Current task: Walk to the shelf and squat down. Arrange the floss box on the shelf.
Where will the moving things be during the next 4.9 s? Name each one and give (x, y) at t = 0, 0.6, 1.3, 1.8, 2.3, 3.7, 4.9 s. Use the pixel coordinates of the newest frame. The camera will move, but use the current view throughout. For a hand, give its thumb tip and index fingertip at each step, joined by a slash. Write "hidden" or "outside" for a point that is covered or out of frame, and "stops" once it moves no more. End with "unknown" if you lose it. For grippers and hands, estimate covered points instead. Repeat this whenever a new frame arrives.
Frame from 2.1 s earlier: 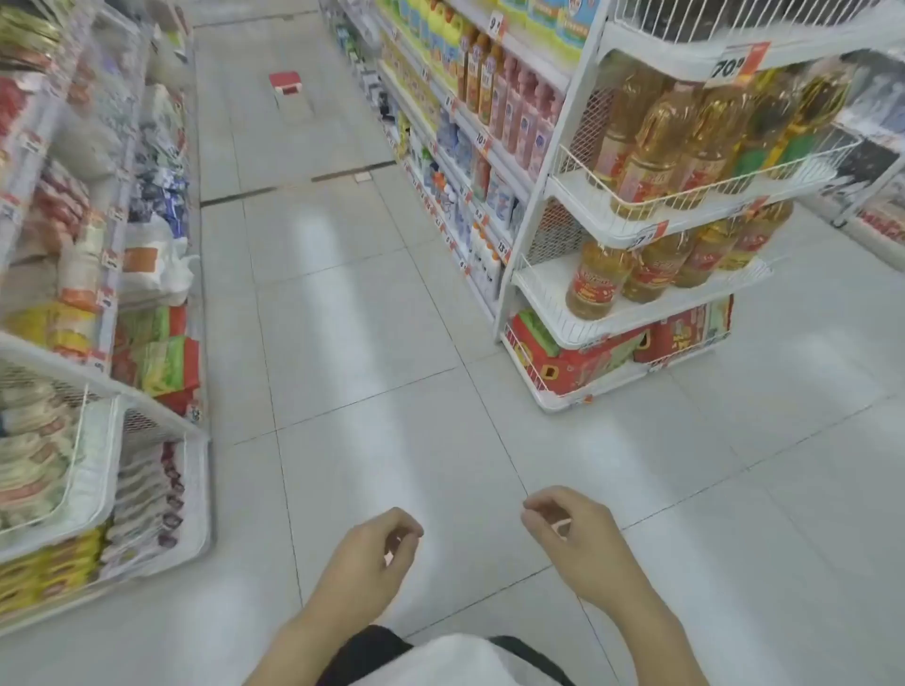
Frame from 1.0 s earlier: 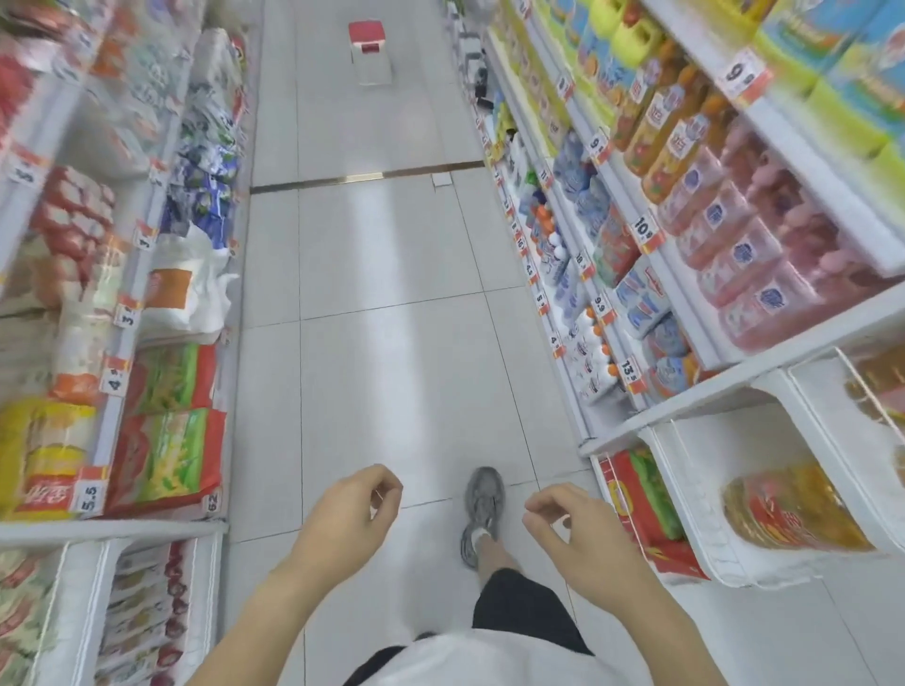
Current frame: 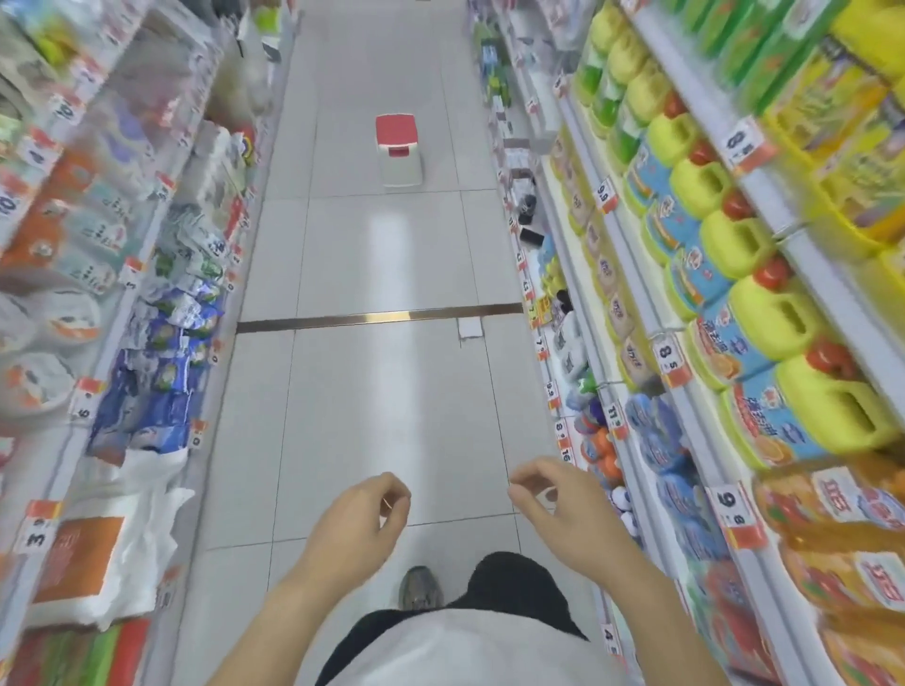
red and blue floss box: hidden hidden hidden hidden hidden (527, 39) (544, 68)
red and blue floss box: hidden hidden hidden hidden hidden (547, 42) (548, 78)
left hand: (404, 501)/(408, 512) (441, 189)/(445, 193) (428, 18)/(430, 20) outside outside (521, 45)/(537, 39) (547, 63)/(558, 60)
right hand: (513, 490)/(508, 489) (512, 173)/(510, 172) (476, 4)/(474, 7) outside outside (534, 34)/(552, 39) (547, 72)/(548, 77)

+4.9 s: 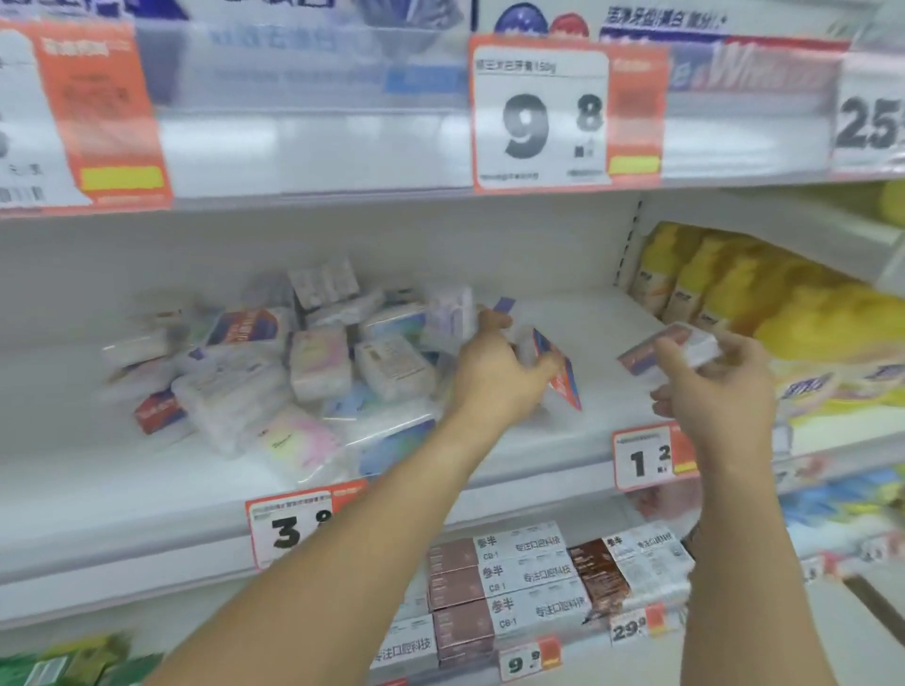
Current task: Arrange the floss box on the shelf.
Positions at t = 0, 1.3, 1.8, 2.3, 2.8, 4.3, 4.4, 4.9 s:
red and blue floss box: (556, 371) (604, 393) stops
red and blue floss box: (665, 349) (636, 347) stops
red and blue floss box: (247, 331) (247, 331) (247, 331) (247, 331) (247, 331) (236, 305) (227, 284) (231, 373)
clear wrapped floss multipack: (233, 396) (233, 396) (230, 394) (227, 392) (224, 390) hidden outside outside
blue-green floss box: hidden (347, 406) (291, 414) (273, 410) stops
pink-yellow floss box: hidden (460, 396) (440, 419) (446, 424) stops
pink-yellow floss box: (396, 368) (396, 368) (396, 368) (411, 349) (409, 385) hidden hidden hidden
left hand: (552, 352)/(514, 324) (307, 393)/(313, 385) (273, 410)/(267, 378) (254, 435)/(274, 364) (226, 440)/(233, 360) outside (81, 387)/(80, 377) (180, 426)/(142, 379)
right hand: (660, 344)/(706, 337) (432, 435)/(444, 378) (405, 394)/(445, 351) (399, 321)/(392, 339) (381, 364)/(391, 335) (225, 322)/(247, 299) (211, 281)/(224, 265) (186, 428)/(216, 355)

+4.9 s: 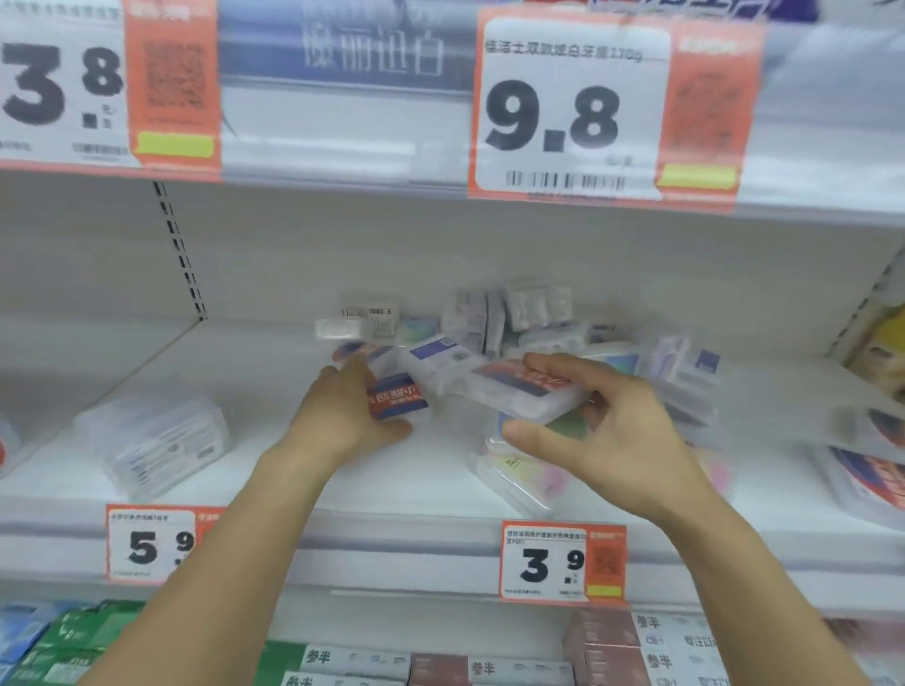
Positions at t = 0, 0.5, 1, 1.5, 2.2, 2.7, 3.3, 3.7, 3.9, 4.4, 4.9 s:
red and blue floss box: (396, 397) (429, 349) (809, 400) outside outside stops
red and blue floss box: (523, 386) (563, 348) outside outside outside stops
red and blue floss box: hidden hidden hidden (698, 403) (702, 407) (663, 386) (612, 375) (625, 375) (616, 381) (647, 364) outside
red and blue floss box: (361, 354) (361, 354) (361, 354) (361, 354) (361, 354) (361, 354) (361, 354) (373, 363) (371, 369) (466, 328) (816, 419)
pink-yellow floss box: hidden hidden hidden (614, 424) (626, 432) (603, 426) (597, 424) stops
left hand: (412, 426)/(376, 373) (434, 412)/(422, 297) (782, 424)/(771, 318) outside/(852, 467) (657, 493)/(653, 404) (611, 443)/(583, 416) (609, 383)/(588, 340) (405, 387)/(371, 352) (394, 403)/(371, 370) (477, 396)/(472, 298) outside/(803, 397)
right hand: (506, 436)/(514, 366) (577, 375)/(596, 329) outside outside (715, 432)/(711, 388) (706, 397)/(696, 391) (654, 394)/(669, 364) (675, 361)/(665, 356) (661, 364)/(655, 358) (683, 367)/(682, 355) outside

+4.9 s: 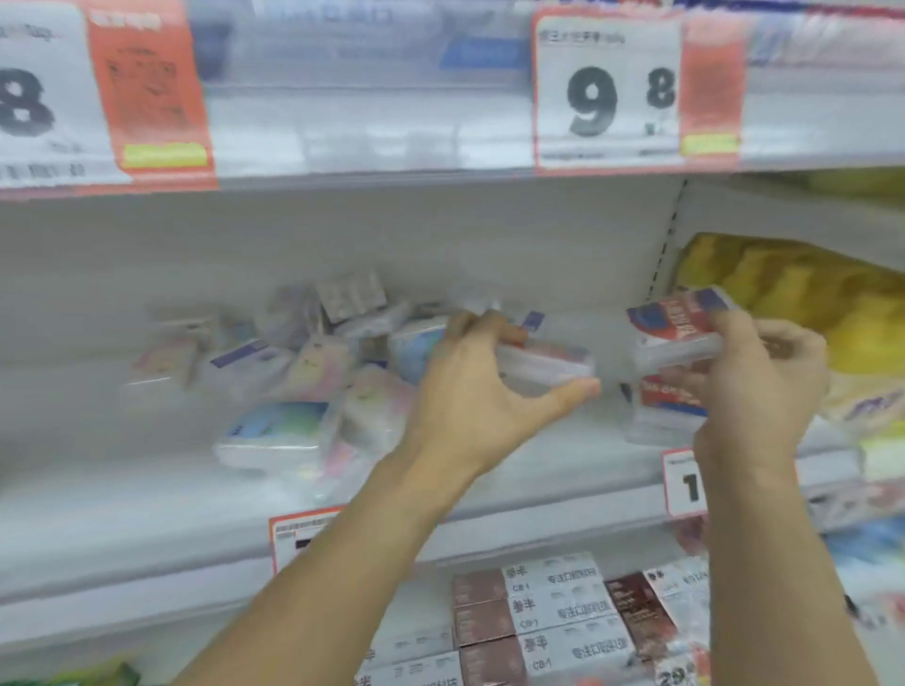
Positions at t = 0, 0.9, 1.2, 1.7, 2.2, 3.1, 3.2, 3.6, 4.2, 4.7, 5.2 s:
red and blue floss box: (682, 328) (681, 388) stops
red and blue floss box: (247, 364) (247, 364) (247, 364) (247, 364) (247, 364) (229, 356) (247, 360) (183, 321) (372, 336) (689, 337) (665, 351)
pink-yellow floss box: (379, 403) (379, 403) (390, 427) (238, 418) (214, 469) (326, 410) (324, 406) (316, 396) (338, 399) stops
blue-green floss box: hidden hidden (428, 423) (403, 420) hidden hidden hidden hidden (411, 415) stops
left hand: (593, 385)/(532, 345) (547, 407)/(528, 383) (404, 469)/(420, 390) (231, 461)/(207, 395) (138, 481)/(157, 412) (199, 380)/(203, 326) (214, 408)/(236, 334) (140, 298)/(176, 331) (262, 358)/(272, 345) (475, 468)/(454, 432) (493, 452)/(465, 407)
right hand: (722, 300)/(752, 323) (680, 364)/(691, 348) (610, 328)/(595, 324) (420, 451)/(435, 375) (215, 442)/(251, 354) (327, 414)/(315, 389) (317, 394)/(297, 374) (258, 417)/(275, 360) (354, 310)/(389, 287) (695, 317)/(690, 294) (645, 362)/(653, 332)

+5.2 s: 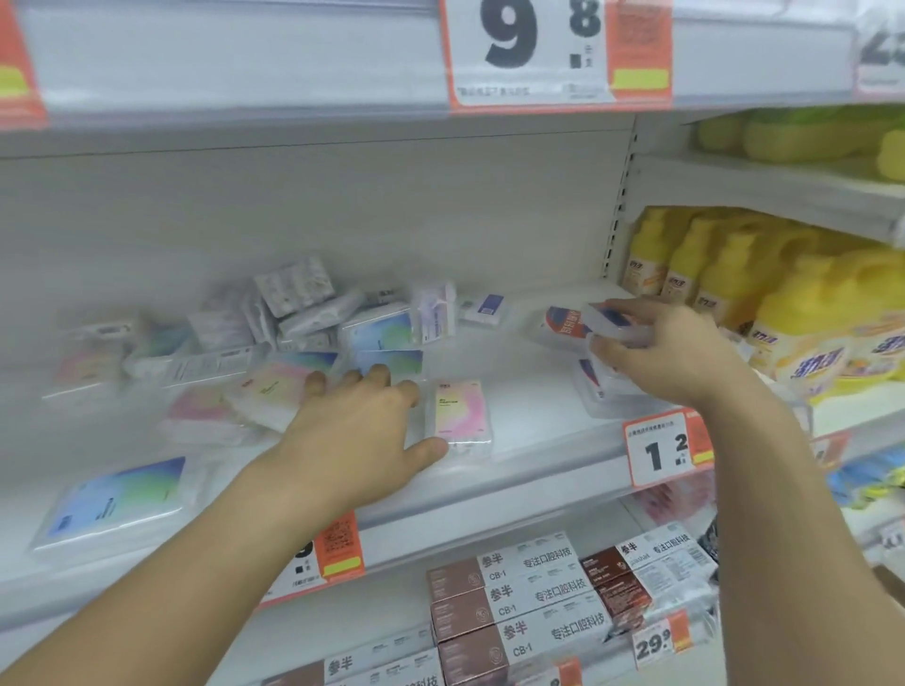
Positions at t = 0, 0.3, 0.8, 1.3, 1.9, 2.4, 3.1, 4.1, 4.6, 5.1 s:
red and blue floss box: (320, 314) (320, 314) (314, 303) (298, 271) (705, 274) (682, 324) (716, 356) hidden hidden hidden
red and blue floss box: hidden hidden hidden (233, 305) (626, 312) (646, 355) (640, 358) hidden hidden hidden
clear wrapped floss multipack: (293, 286) (293, 286) (293, 286) (293, 286) (293, 286) (293, 286) (293, 286) (206, 254) outside hidden
left hand: (448, 438)/(419, 394) (413, 372)/(396, 357) (313, 339)/(279, 253) (241, 284)/(258, 282) (625, 357)/(595, 274) (640, 385)/(612, 337) (368, 427)/(360, 368) (140, 370)/(112, 314) outside outside
right hand: (598, 333)/(604, 304) (569, 274)/(602, 262) (309, 341)/(309, 264) (315, 229)/(308, 259) (719, 266)/(757, 223) (668, 323)/(671, 323) (411, 384)/(418, 334) (181, 219)/(206, 235) outside (14, 340)/(26, 315)

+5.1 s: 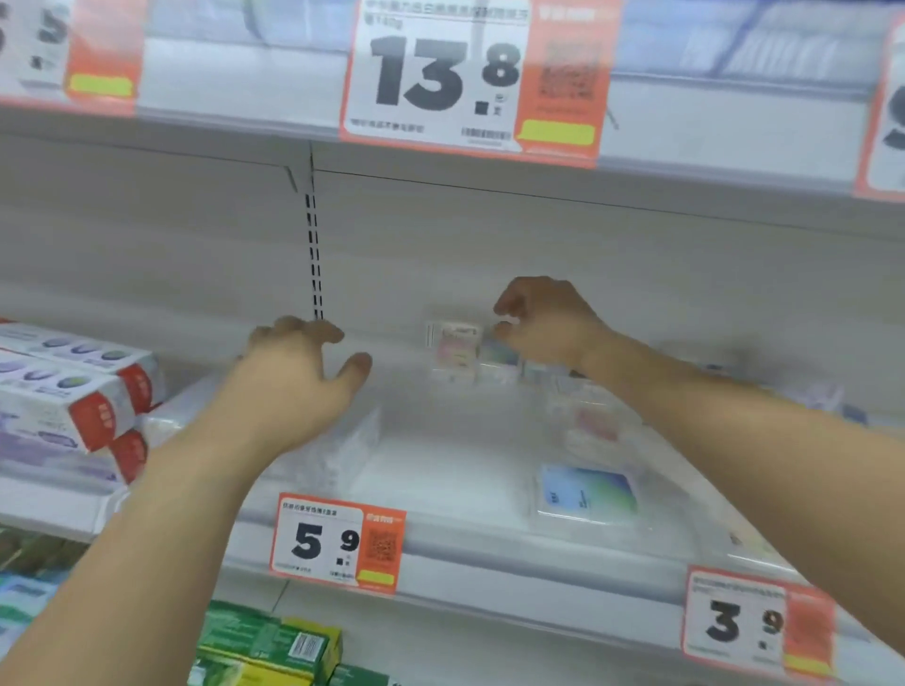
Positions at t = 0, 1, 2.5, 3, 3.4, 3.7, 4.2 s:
clear wrapped floss multipack: (568, 356) (559, 361) (291, 345) hidden hidden hidden hidden
clear wrapped floss multipack: hidden (705, 367) (384, 348) (374, 376) stops
white floss box with purple label: hidden hidden hidden hidden (577, 369) (569, 349) (665, 344)
left hand: (371, 354)/(342, 341) (618, 370)/(560, 296) (330, 349)/(264, 320) (357, 313)/(345, 302) (620, 445)/(573, 408) (602, 423)/(563, 400) (634, 364)/(636, 324)
right hand: (496, 330)/(497, 311) (675, 352)/(686, 333) (359, 315)/(382, 321) (471, 338)/(484, 350) (552, 378)/(579, 354) (564, 371)/(580, 346) (722, 357)/(680, 341)

